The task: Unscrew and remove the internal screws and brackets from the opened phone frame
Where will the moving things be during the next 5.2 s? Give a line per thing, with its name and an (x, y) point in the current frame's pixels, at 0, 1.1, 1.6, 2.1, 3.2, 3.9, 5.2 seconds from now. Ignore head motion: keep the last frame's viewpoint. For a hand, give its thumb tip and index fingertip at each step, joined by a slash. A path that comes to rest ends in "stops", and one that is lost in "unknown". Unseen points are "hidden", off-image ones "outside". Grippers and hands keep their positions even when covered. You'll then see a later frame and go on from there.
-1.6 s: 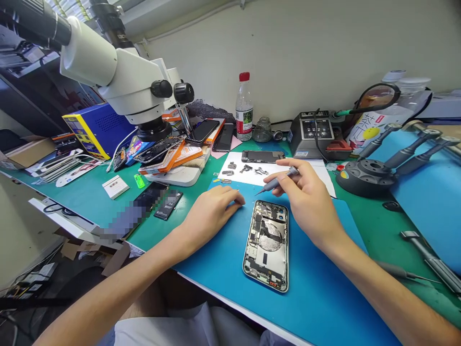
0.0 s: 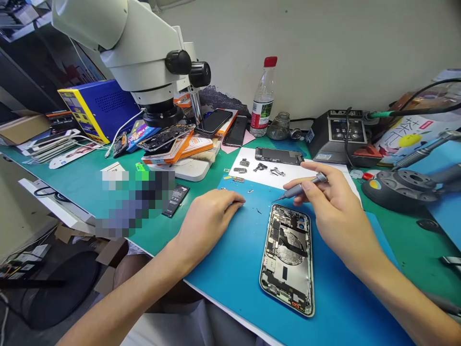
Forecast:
gray precision screwdriver: (300, 189) (314, 182) (319, 184) (306, 183) (316, 185) (295, 200) (293, 204)
left hand: (240, 203)/(245, 204) (251, 208)/(250, 212) (264, 205)/(264, 207) (260, 203)/(261, 205) (265, 212)/(264, 203) (265, 215)/(266, 211) (265, 223)/(270, 212)
right hand: (302, 176)/(299, 164) (320, 170)/(318, 157) (323, 171)/(320, 157) (308, 175)/(303, 165) (317, 169)/(315, 159) (294, 193)/(291, 169) (293, 194)/(285, 174)

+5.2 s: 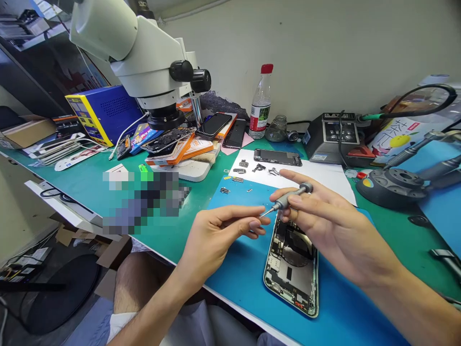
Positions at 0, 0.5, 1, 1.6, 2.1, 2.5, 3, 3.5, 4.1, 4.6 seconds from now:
gray precision screwdriver: (288, 199) (326, 220) (296, 228) (287, 229) (281, 229) (276, 230) (279, 227) (284, 226) (287, 224) (291, 239)
left hand: (262, 216)/(266, 206) (262, 268)/(269, 263) (263, 271)/(273, 266) (264, 268)/(272, 265) (263, 267)/(271, 264) (263, 266)/(273, 262) (264, 268)/(273, 263) (263, 266)/(273, 262) (263, 267)/(272, 263) (268, 272)/(272, 265)
right hand: (287, 189)/(280, 171) (303, 221)/(339, 186) (282, 240)/(296, 199) (275, 240)/(282, 199) (273, 244)/(279, 203) (281, 242)/(274, 205) (284, 237)/(282, 199) (287, 231)/(286, 194) (289, 229)/(287, 192) (290, 221)/(294, 203)

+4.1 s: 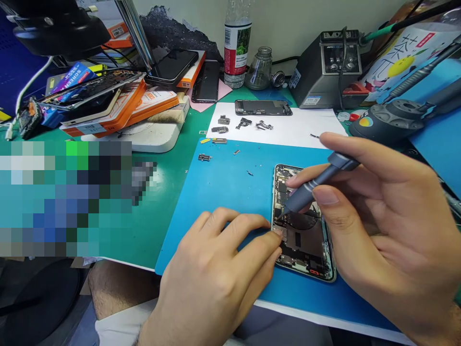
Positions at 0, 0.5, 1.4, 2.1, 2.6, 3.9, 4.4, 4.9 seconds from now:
gray precision screwdriver: (316, 184) (312, 203) (312, 204) (314, 202) hidden (318, 196) (305, 201) (302, 200)
left hand: (274, 245)/(283, 235) (283, 251)/(282, 238) (276, 246)/(279, 239) (275, 248)/(279, 238) (276, 245)/(289, 245) (278, 244)/(282, 235) stops
right hand: (314, 190)/(320, 130) (318, 178)/(308, 154) (313, 194)/(320, 151) (317, 192)/(324, 150) unknown

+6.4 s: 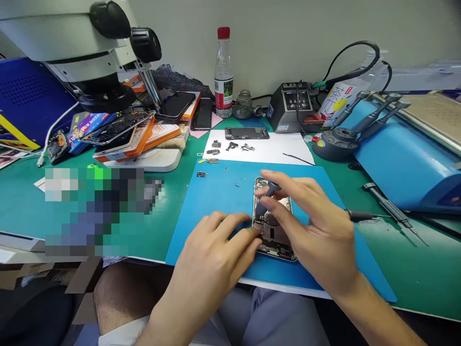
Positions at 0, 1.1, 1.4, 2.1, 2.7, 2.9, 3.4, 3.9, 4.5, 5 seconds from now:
gray precision screwdriver: (267, 198) (330, 208) (343, 210) (343, 206) (343, 205) (343, 205) (347, 203) (307, 162) (252, 152) (295, 182)
small silver metal bracket: (225, 169) (226, 168) (228, 177) (235, 203) (259, 219) (261, 223) (262, 224) hidden hidden hidden
left hand: (254, 238)/(259, 231) (219, 169)/(220, 170) (226, 168)/(226, 170) (231, 201)/(235, 201) (256, 218)/(258, 220) (259, 220)/(262, 221) (259, 221)/(263, 221) (248, 201)/(249, 209) (238, 193)/(238, 209) (257, 207)/(261, 193)

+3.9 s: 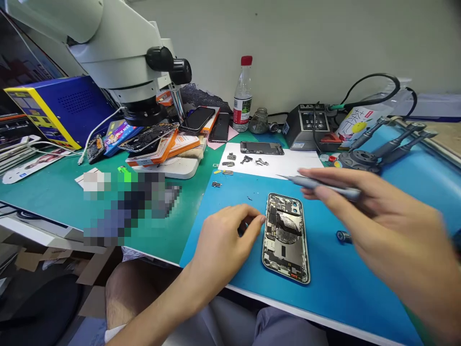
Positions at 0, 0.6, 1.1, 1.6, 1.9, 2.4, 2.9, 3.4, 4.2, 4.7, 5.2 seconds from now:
gray precision screwdriver: (321, 186) (267, 171) (309, 205) (300, 209) (302, 211) (301, 212) (297, 213) (298, 216) (300, 221) (292, 218) (285, 217)
left hand: (260, 217)/(261, 225) (251, 209)/(251, 224) (270, 224)/(274, 211) (261, 224)/(275, 214) (261, 224)/(276, 213) (264, 227)/(277, 217) (265, 230)/(279, 218) (261, 243)/(272, 239) stops
right hand: (300, 181)/(290, 172) (264, 165)/(264, 158) (302, 199)/(318, 170) (298, 206)/(309, 178) (297, 206)/(309, 179) (295, 210)/(304, 181) (295, 210)/(298, 184) unknown

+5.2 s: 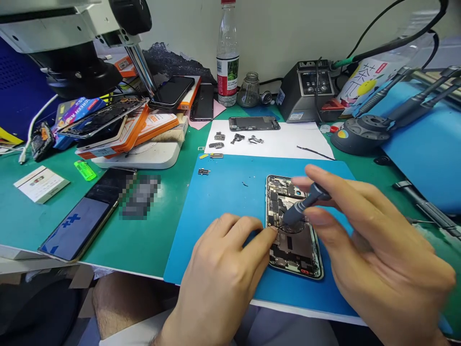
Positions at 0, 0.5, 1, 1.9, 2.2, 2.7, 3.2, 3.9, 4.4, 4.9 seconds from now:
gray precision screwdriver: (301, 207) (305, 212) (309, 207) (348, 200) (343, 197) (334, 199) (330, 199) (328, 202) (330, 202) (354, 196)
left hand: (269, 238)/(278, 229) (268, 237)/(278, 230) (266, 238)/(278, 231) (291, 221)/(294, 209) (291, 225)/(298, 211) (290, 226)/(292, 213) (290, 229)/(294, 218) (289, 231)/(300, 221) (291, 239)/(303, 228) (262, 234)/(271, 232)
right hand: (305, 209)/(315, 169) (311, 208)/(313, 174) (294, 212)/(309, 167) (375, 193)/(372, 149) (366, 193)/(361, 149) (351, 191)/(347, 148) (353, 187)/(342, 150) (350, 190)/(342, 151) (345, 185)/(339, 150) (350, 187)/(393, 135)

